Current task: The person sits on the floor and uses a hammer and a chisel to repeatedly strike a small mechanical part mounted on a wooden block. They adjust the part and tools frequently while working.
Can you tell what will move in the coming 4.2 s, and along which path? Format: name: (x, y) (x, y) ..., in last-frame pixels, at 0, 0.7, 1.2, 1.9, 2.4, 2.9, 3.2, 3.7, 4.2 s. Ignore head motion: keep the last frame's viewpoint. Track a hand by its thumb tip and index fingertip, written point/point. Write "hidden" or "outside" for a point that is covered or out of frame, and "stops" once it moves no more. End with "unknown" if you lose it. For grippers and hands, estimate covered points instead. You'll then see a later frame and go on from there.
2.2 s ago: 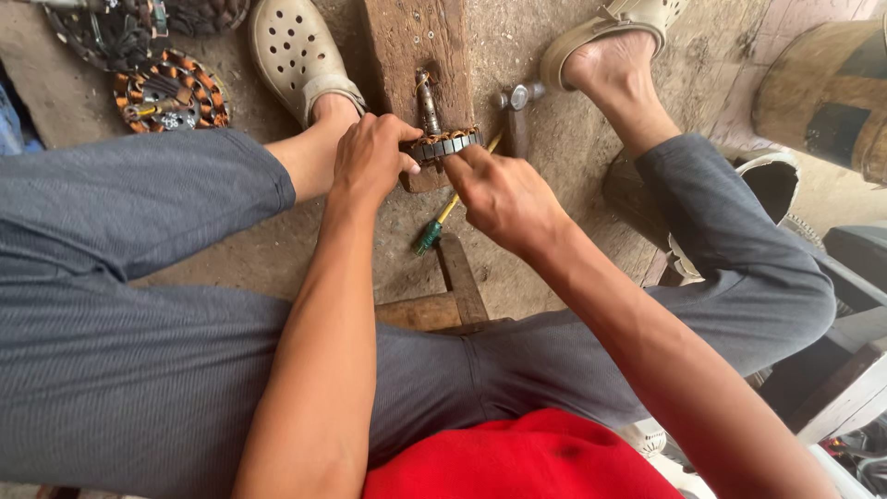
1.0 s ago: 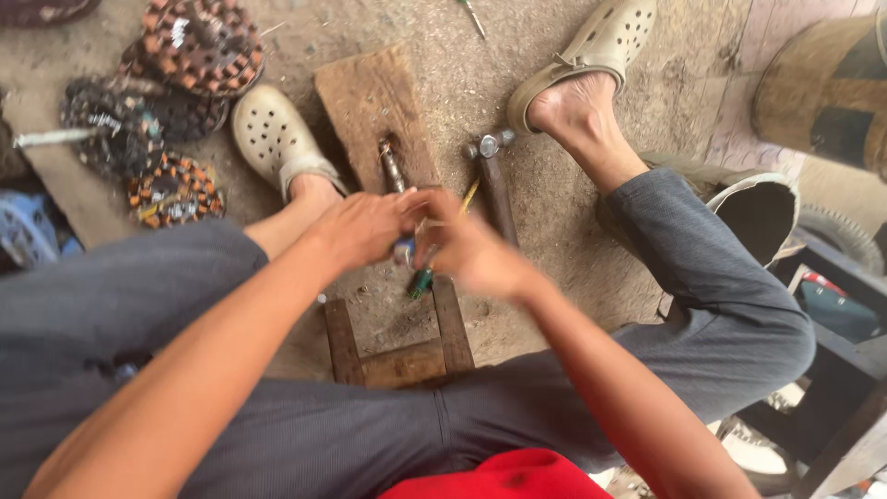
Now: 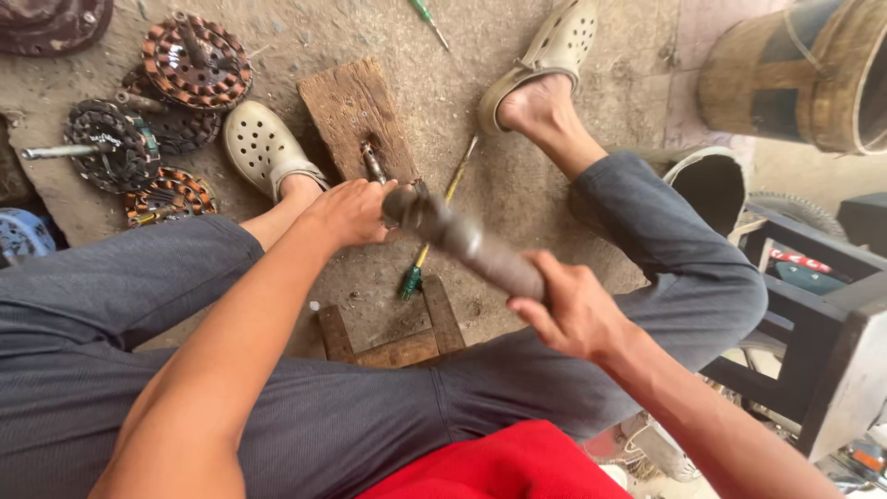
ball-peen hammer with wooden handle: (464, 243) (444, 272) (531, 248) (553, 257) (464, 248) (464, 254) (467, 249) (517, 240) (449, 271)
blue-handled chisel: hidden hidden (378, 193) (387, 213) (395, 205) (402, 198) (406, 195) (408, 212) hidden
copper-wound fan stator with shaft: (388, 184) (388, 196) (396, 201) (403, 193) (396, 187) (390, 185) (396, 189) (393, 193) (386, 207)
left hand: (383, 225)/(394, 178) (395, 244)/(410, 203) (386, 206)/(402, 196) (392, 222)/(409, 186) (391, 215)/(404, 185) (389, 222)/(399, 195) (404, 216)/(400, 201) (404, 232)/(408, 195) (409, 227)/(408, 192)
right hand: (513, 291)/(519, 253) (494, 325)/(510, 297) (542, 315)/(547, 327) (552, 312)/(547, 320) (499, 297)/(509, 266) (503, 305)/(512, 271) (509, 311)/(526, 280) (514, 310)/(526, 291) (496, 316)/(517, 298)

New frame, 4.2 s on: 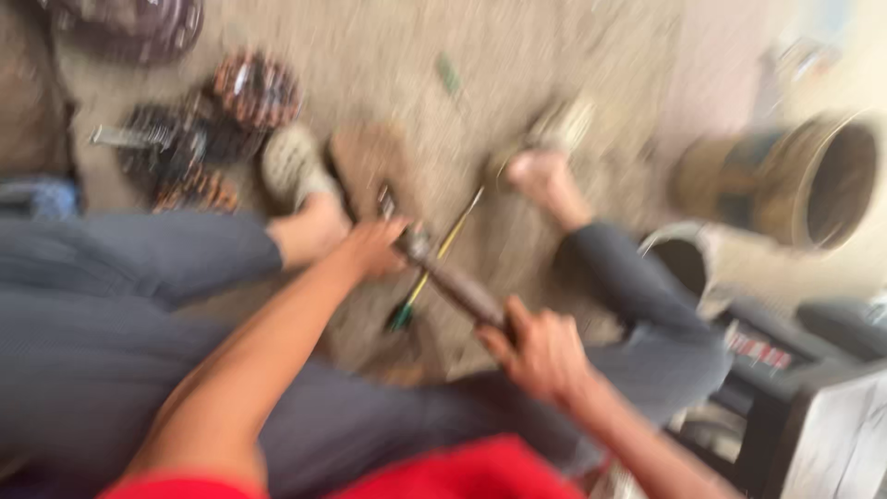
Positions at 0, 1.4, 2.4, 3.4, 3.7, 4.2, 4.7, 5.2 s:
ball-peen hammer with wooden handle: (455, 281) (465, 278) (480, 280) (538, 276) (515, 285) (499, 281) (621, 305) (479, 237)
blue-handled chisel: hidden hidden (414, 253) (406, 241) hidden hidden hidden (420, 199)
copper-wound fan stator with shaft: (395, 219) (409, 209) (405, 230) (413, 230) (400, 226) (411, 224) (416, 210) (408, 160)
left hand: (414, 242)/(418, 209) (406, 245)/(415, 218) (424, 241)/(420, 220) (403, 258)/(419, 218) (354, 249)/(390, 203) (380, 249)/(391, 220) (390, 229)/(387, 232) (415, 204)/(393, 203)
right hand: (492, 333)/(514, 320) (496, 338)/(517, 320) (495, 325)/(518, 312) (541, 348)/(551, 361) (526, 347)/(542, 344) (516, 337)/(533, 332) (610, 350)/(597, 364) (490, 297)/(502, 306)

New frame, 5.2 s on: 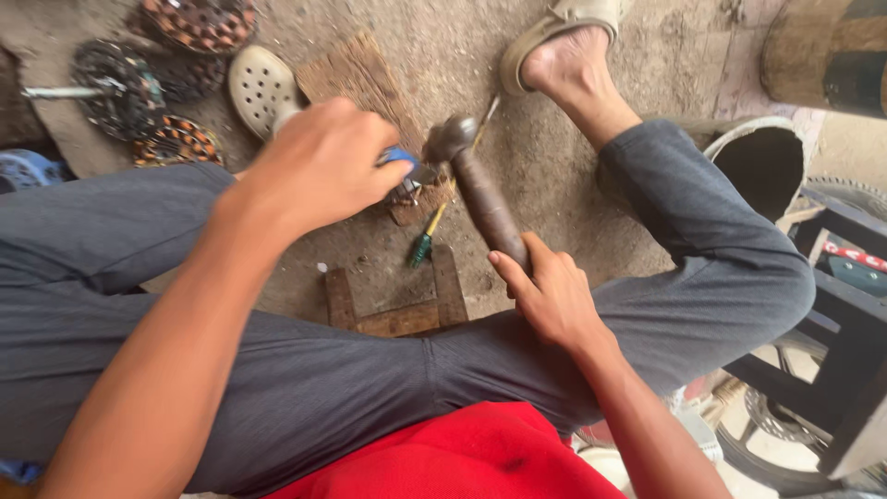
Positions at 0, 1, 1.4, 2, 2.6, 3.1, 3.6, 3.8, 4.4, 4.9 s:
ball-peen hammer with wooden handle: (480, 194) (502, 201) (483, 245) (455, 206) (453, 188) (445, 189) (455, 190) (476, 184) (462, 191) (466, 197)
blue-handled chisel: (398, 159) (353, 156) (354, 149) (365, 152) (383, 157) (386, 154) (362, 135) (355, 122) hidden hidden
copper-wound fan stator with shaft: (412, 184) (412, 184) (412, 184) (412, 184) (412, 184) (412, 184) (412, 184) (412, 184) (367, 107) (382, 126)
wooden block: (360, 90) (360, 90) (360, 90) (354, 60) (349, 74) stops
left hand: (391, 167)/(370, 168) (353, 165)/(329, 172) (359, 158)/(329, 162) (373, 158)/(359, 151) (395, 168)/(374, 167) (398, 160)/(377, 150) (371, 124)/(365, 122) (376, 114)/(374, 96) (400, 126)/(388, 104) (408, 137)/(397, 113)
right hand: (495, 261)/(513, 268) (498, 222)/(507, 244) (469, 226)/(471, 243) (453, 216)/(453, 217) (452, 204)/(454, 202) (442, 203)/(446, 204) (453, 205)/(455, 203) (478, 209)/(477, 191) (498, 277)/(514, 200) (500, 267)/(514, 195)

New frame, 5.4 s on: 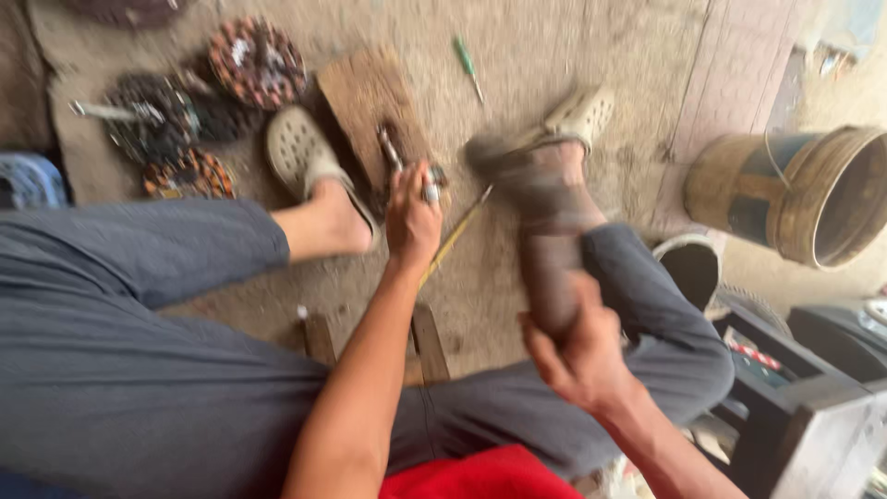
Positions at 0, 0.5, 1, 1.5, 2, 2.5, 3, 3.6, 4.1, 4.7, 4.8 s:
ball-peen hammer with wooden handle: (545, 229) (483, 278) (598, 213) (509, 211) (465, 187) stops
blue-handled chisel: (430, 191) (422, 192) (413, 193) (310, 172) (455, 279) (458, 267) (447, 228) (438, 216) (439, 211) (447, 197) (448, 200)
copper-wound fan stator with shaft: (413, 175) (404, 199) (418, 181) (428, 197) (428, 197) (428, 197) (428, 197) (424, 187) stops
left hand: (430, 198)/(421, 173) (423, 202)/(420, 167) (421, 186)/(407, 159) (316, 139)/(339, 145) (445, 289)/(436, 283) (438, 277)/(440, 256) (375, 219)/(363, 194) (381, 218)/(369, 184) stops
right hand: (524, 321)/(547, 266) (512, 338)/(519, 284) (575, 322)/(585, 290) (505, 261)/(532, 233) (471, 294)/(459, 256) (467, 279)/(463, 257) (458, 248)/(458, 225) (451, 236)/(450, 216) (445, 223)/(455, 218) (449, 205)/(451, 206) (447, 208)/(445, 203)

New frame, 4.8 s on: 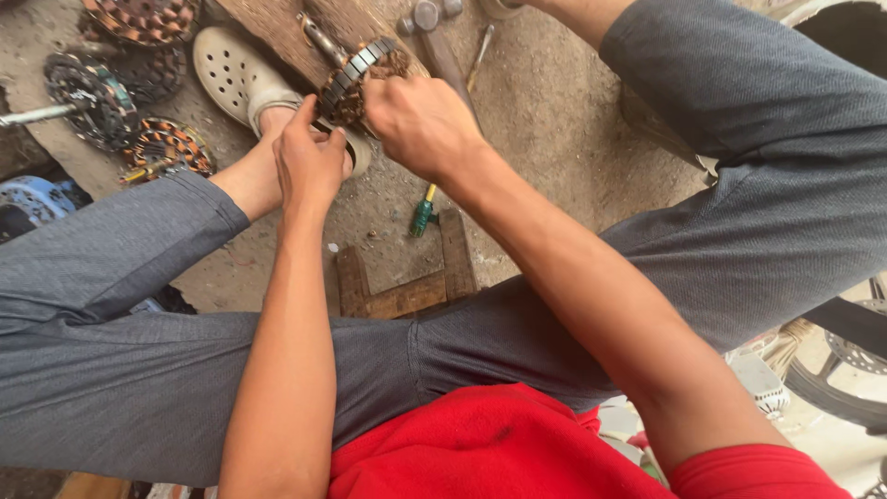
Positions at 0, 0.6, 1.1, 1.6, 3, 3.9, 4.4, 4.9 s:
blue-handled chisel: (401, 80) (411, 98) (386, 100) (407, 98) (421, 112) (362, 88) (346, 91) (355, 109)
left hand: (341, 131)/(312, 94) (344, 127)/(319, 91) (342, 125)/(321, 92) (344, 126)/(322, 91) (363, 130)/(338, 94) (366, 124)/(339, 85) (370, 120)/(346, 83) (377, 117)/(347, 66)
right hand: (402, 92)/(398, 86) (422, 99)/(434, 102) (393, 97)/(408, 112) (418, 86)/(420, 107) (444, 109)/(430, 102) (366, 108)/(363, 84) (353, 119)/(355, 99) (372, 110)/(380, 113)

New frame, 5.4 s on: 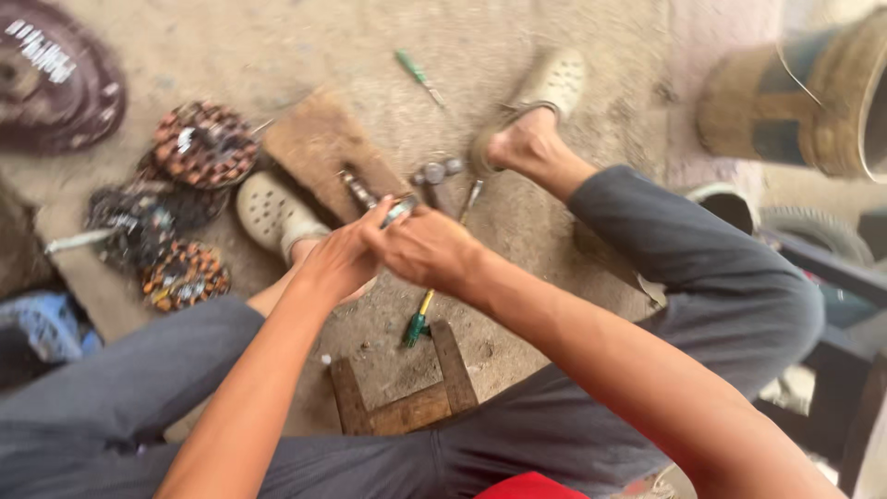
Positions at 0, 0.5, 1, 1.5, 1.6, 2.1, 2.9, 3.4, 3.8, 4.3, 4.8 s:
ball-peen hammer with wooden handle: (438, 187) (452, 209) (485, 218) (447, 316) (449, 279) (484, 311) (490, 307) (488, 296) (455, 303) (443, 313) (522, 307)
blue-handled chisel: (389, 243) (388, 252) (385, 237) (401, 199) (404, 192) (405, 223) (373, 227) (387, 250) (399, 243) (393, 232) (386, 218)
copper-wound fan stator with shaft: (392, 209) (406, 206) (396, 206) (406, 198) (394, 188) (406, 206) (399, 207) (398, 209) (406, 205) (409, 201) (402, 216)
left hand: (380, 238)/(390, 199) (389, 247)/(408, 208) (371, 246)/(403, 206) (392, 231)/(403, 204) (401, 227)/(410, 207) (403, 239)/(411, 212) (388, 236)/(399, 219) (363, 253)/(411, 206) (374, 236)/(393, 225) (391, 244)/(416, 206) (414, 220)/(412, 200)
right hand: (397, 230)/(384, 204) (457, 244)/(482, 239) (521, 280)/(508, 304) (489, 404)/(496, 397) (494, 369)/(504, 386) (512, 392)/(511, 402) (519, 368)/(514, 389) (519, 362)/(522, 376) (487, 386)/(494, 386) (486, 379)/(507, 393) (546, 376)/(536, 388)

